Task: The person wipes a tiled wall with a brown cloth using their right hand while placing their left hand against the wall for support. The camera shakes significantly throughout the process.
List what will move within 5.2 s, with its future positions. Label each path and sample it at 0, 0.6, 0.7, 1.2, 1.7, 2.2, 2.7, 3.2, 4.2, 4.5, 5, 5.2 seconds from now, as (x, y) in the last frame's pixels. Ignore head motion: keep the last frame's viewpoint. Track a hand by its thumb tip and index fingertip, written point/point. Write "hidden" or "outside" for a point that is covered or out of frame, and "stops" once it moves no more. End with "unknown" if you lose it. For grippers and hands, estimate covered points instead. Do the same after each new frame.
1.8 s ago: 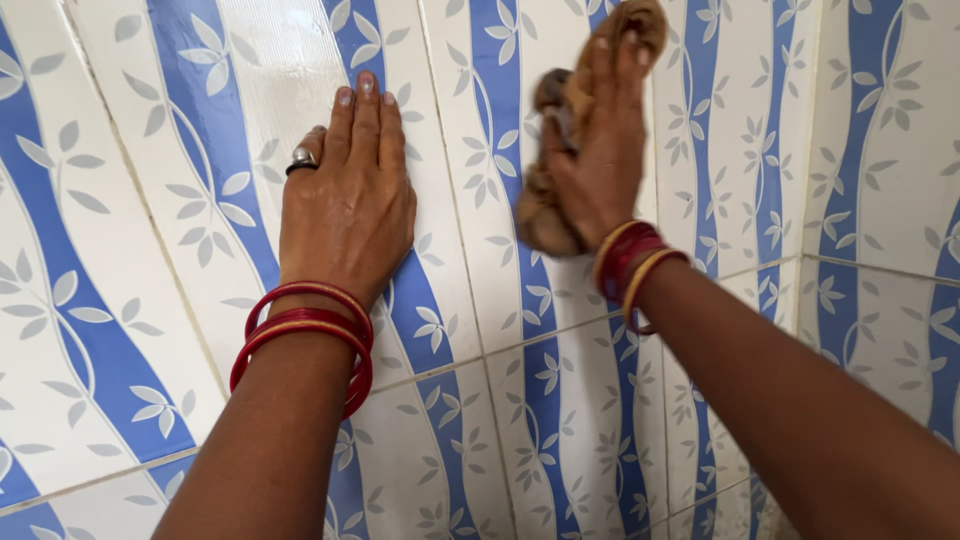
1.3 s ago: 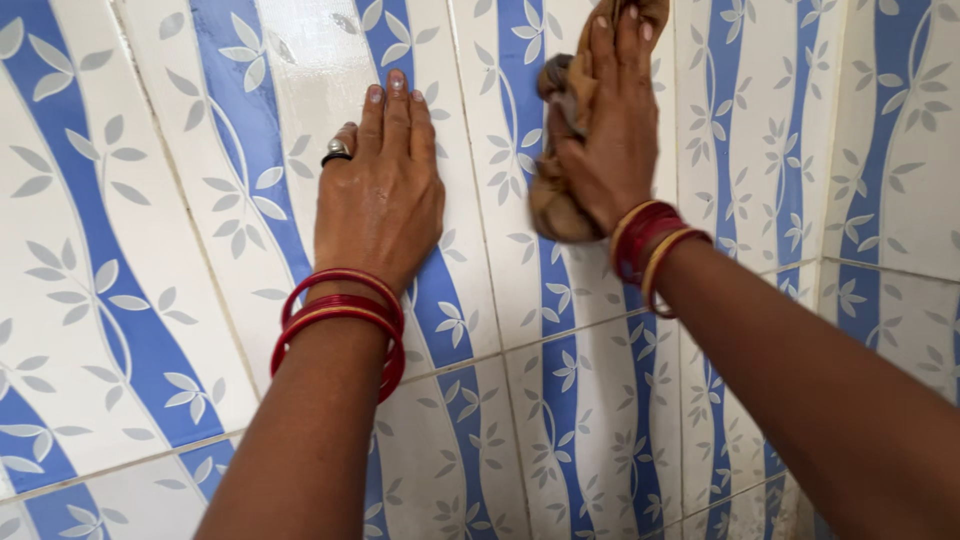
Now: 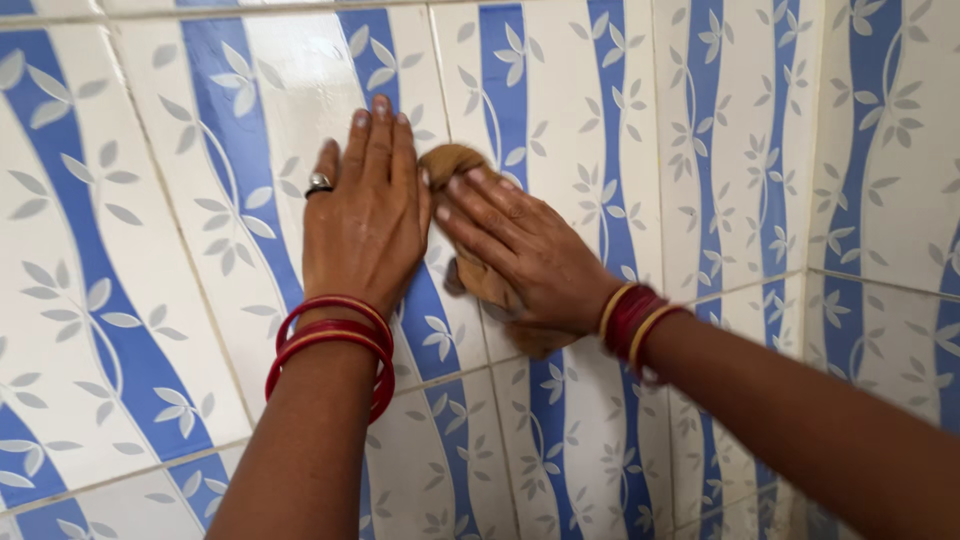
brown cloth: (483, 255) (541, 215) (592, 170) (568, 161) (480, 245) (537, 255) (637, 204) (710, 190) (745, 235) (601, 253) (493, 241) (503, 278)
left hand: (427, 177)/(399, 114) (453, 196)/(408, 113) (451, 197)/(406, 113) (443, 201)/(408, 119) (451, 184)/(402, 115) (473, 186)/(431, 108) (580, 229)/(560, 152) (584, 226)/(561, 149) (575, 229)/(560, 151) (558, 235)/(549, 162) (448, 277)/(418, 201) (418, 283)/(382, 205)
right hand: (478, 280)/(449, 196) (529, 237)/(497, 177) (568, 170)/(574, 99) (558, 201)/(544, 100) (460, 284)/(430, 195) (526, 263)/(513, 190) (617, 211)/(636, 141) (679, 188)/(736, 114) (728, 220)/(773, 166) (579, 270)/(597, 203) (471, 275)/(473, 208) (472, 299)/(457, 230)

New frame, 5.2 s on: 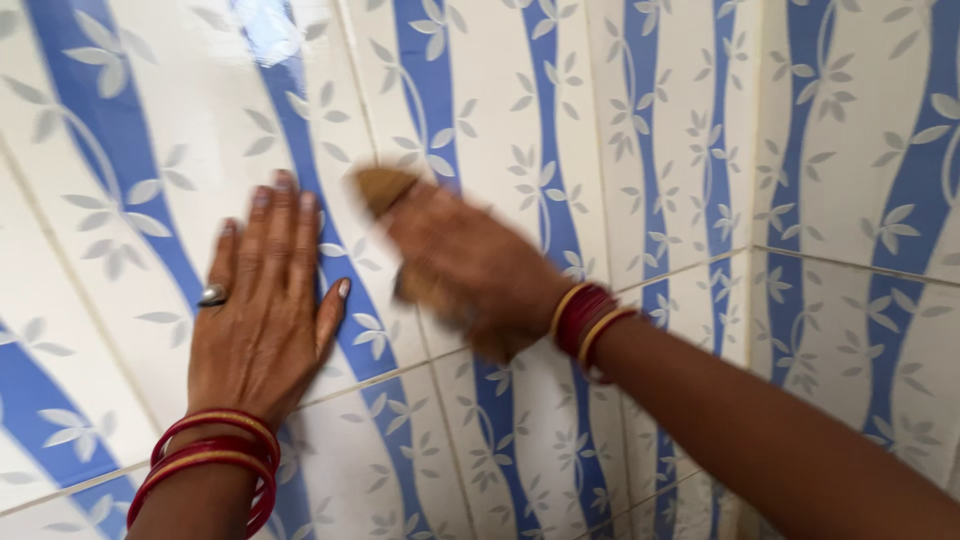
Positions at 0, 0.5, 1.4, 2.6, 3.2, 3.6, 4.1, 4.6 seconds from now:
brown cloth: (441, 270) (358, 347) (359, 149) (61, 134) outside outside outside outside
left hand: (342, 281)/(298, 196) (257, 290)/(177, 205) (247, 324)/(116, 211) (133, 357)/outside outside outside outside outside
right hand: (409, 293)/(387, 220) (351, 377)/(286, 319) (329, 168)/(340, 25) (79, 183)/outside (14, 223)/outside outside outside outside

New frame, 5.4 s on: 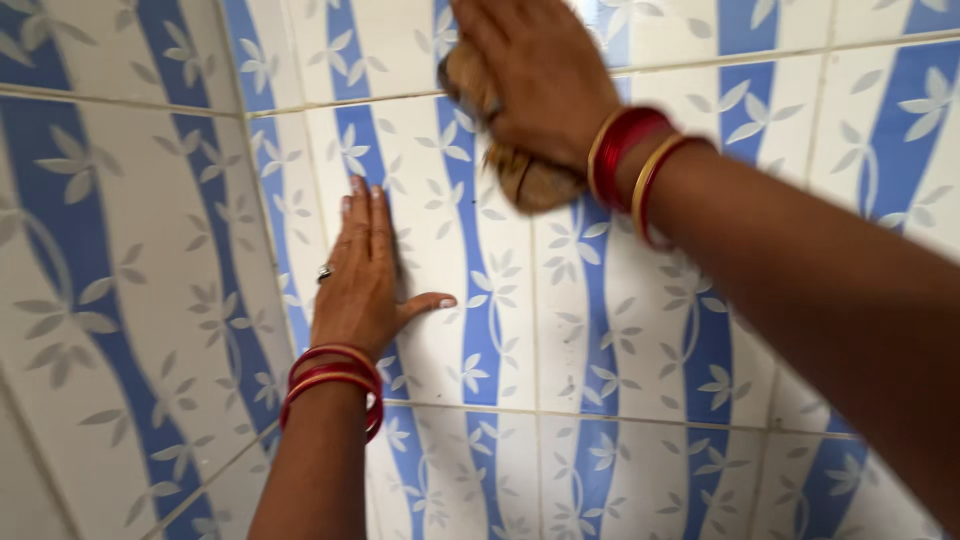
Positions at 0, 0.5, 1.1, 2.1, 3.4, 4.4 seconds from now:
brown cloth: (502, 112) (468, 113) (407, 142) (374, 327) (407, 428) (573, 428)
left hand: (454, 308)/(369, 188) (427, 314)/(337, 196) (417, 317)/(314, 213) (374, 361)/(299, 235) (358, 405)/(308, 312) (480, 372)/(441, 315)
right hand: (493, 129)/(446, 48) (458, 135)/(395, 42) (412, 168)/(344, 58) (379, 338)/(320, 288) (373, 414)/(333, 394) (547, 407)/(506, 367)

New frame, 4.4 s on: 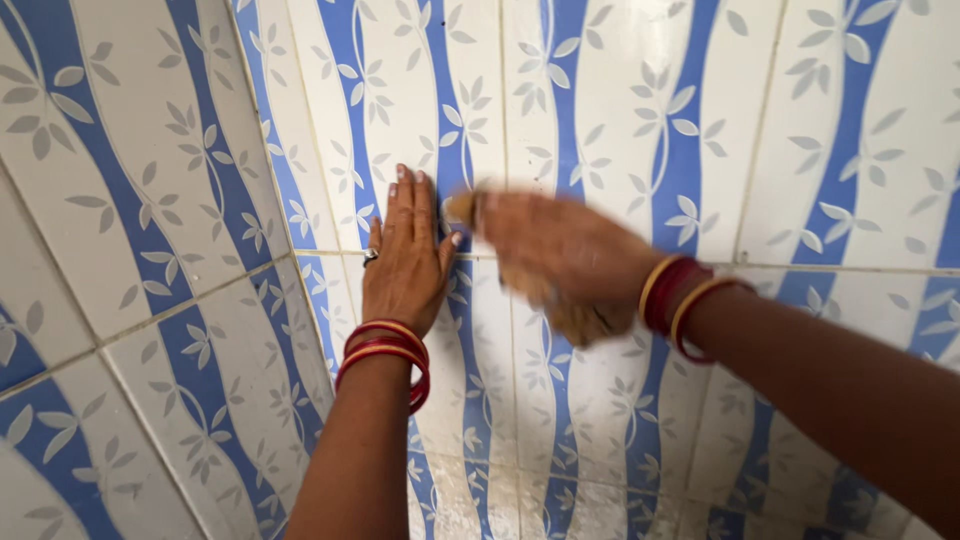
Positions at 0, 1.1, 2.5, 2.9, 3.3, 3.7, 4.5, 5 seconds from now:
brown cloth: (540, 273) (650, 190) (751, 285) (759, 196) (864, 138) (862, 285) outside outside
left hand: (458, 234)/(419, 177) (555, 264)/(507, 162) (623, 265)/(601, 132) (612, 260)/(663, 133) (699, 260)/(685, 113) (720, 253)/(689, 104) (775, 245)/(800, 91) (765, 224)/(842, 85)
right hand: (517, 256)/(475, 210) (631, 213)/(617, 132) (717, 269)/(675, 222) (734, 210)/(723, 134) (820, 170)/(815, 69) (839, 278)/(786, 214) (927, 135)/outside (959, 196)/outside

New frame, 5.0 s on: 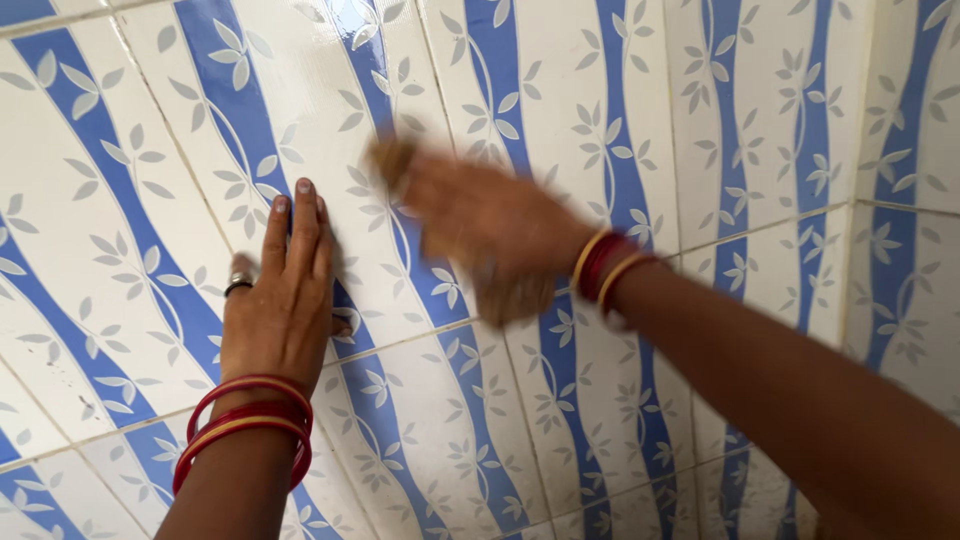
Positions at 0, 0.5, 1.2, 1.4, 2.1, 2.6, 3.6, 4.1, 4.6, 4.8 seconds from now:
brown cloth: (462, 237) (497, 320) (551, 153) (535, 274) (594, 297) (605, 276) (652, 127) (702, 63) (715, 62) (665, 172)
left hand: (331, 320)/(319, 202) (390, 317)/(377, 177) (434, 316)/(377, 183) (492, 264)/(426, 160) (557, 237)/(513, 143) (586, 224)/(549, 128) (640, 173)/(604, 66) (639, 176)/(605, 69) (648, 174)/(613, 68) (671, 168)/(639, 63)
right hand: (453, 259)/(401, 190) (482, 324)/(426, 292) (523, 198)/(526, 101) (513, 276)/(488, 220) (567, 295)/(530, 253) (592, 299)/(558, 239) (617, 150)/(645, 55) (662, 84)/outside (696, 87)/outside (631, 188)/(636, 109)

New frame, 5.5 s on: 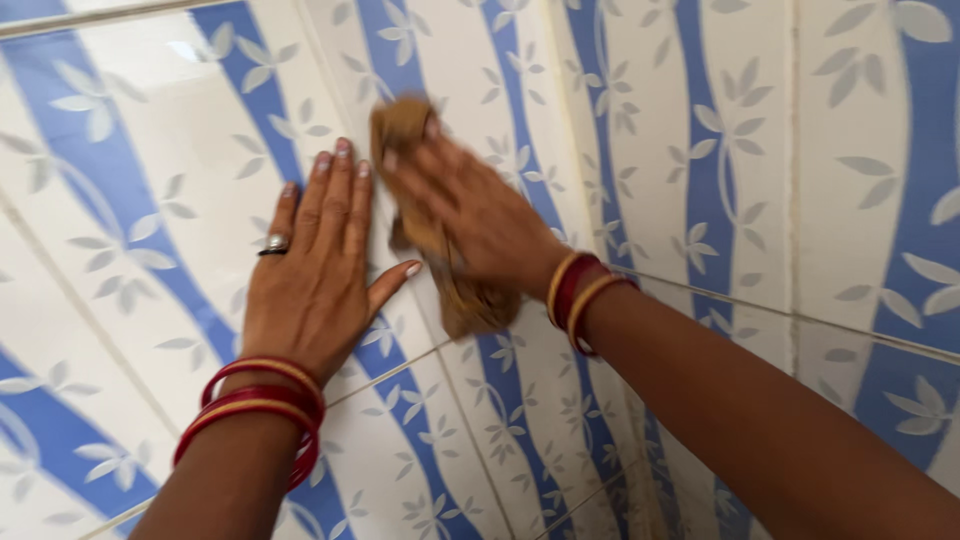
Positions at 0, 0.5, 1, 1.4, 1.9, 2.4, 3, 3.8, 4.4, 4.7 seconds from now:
brown cloth: (435, 222) (444, 270) (460, 303) (478, 222) (499, 202) (457, 244) (446, 327) (309, 308) (261, 355) (321, 368)
left hand: (423, 267)/(363, 162) (439, 282)/(387, 176) (448, 330)/(403, 229) (440, 282)/(388, 189) (430, 284)/(391, 180) (428, 292)/(390, 182) (373, 356)/(326, 250) (268, 408)/(164, 294) (227, 468)/(126, 333) unknown
right hand: (415, 243)/(407, 149) (417, 289)/(408, 197) (439, 314)/(409, 262) (459, 229)/(450, 162) (476, 209)/(470, 140) (444, 240)/(446, 166) (429, 329)/(396, 284) (275, 331)/(254, 252) (254, 392)/(189, 328) (300, 368)/(236, 327)

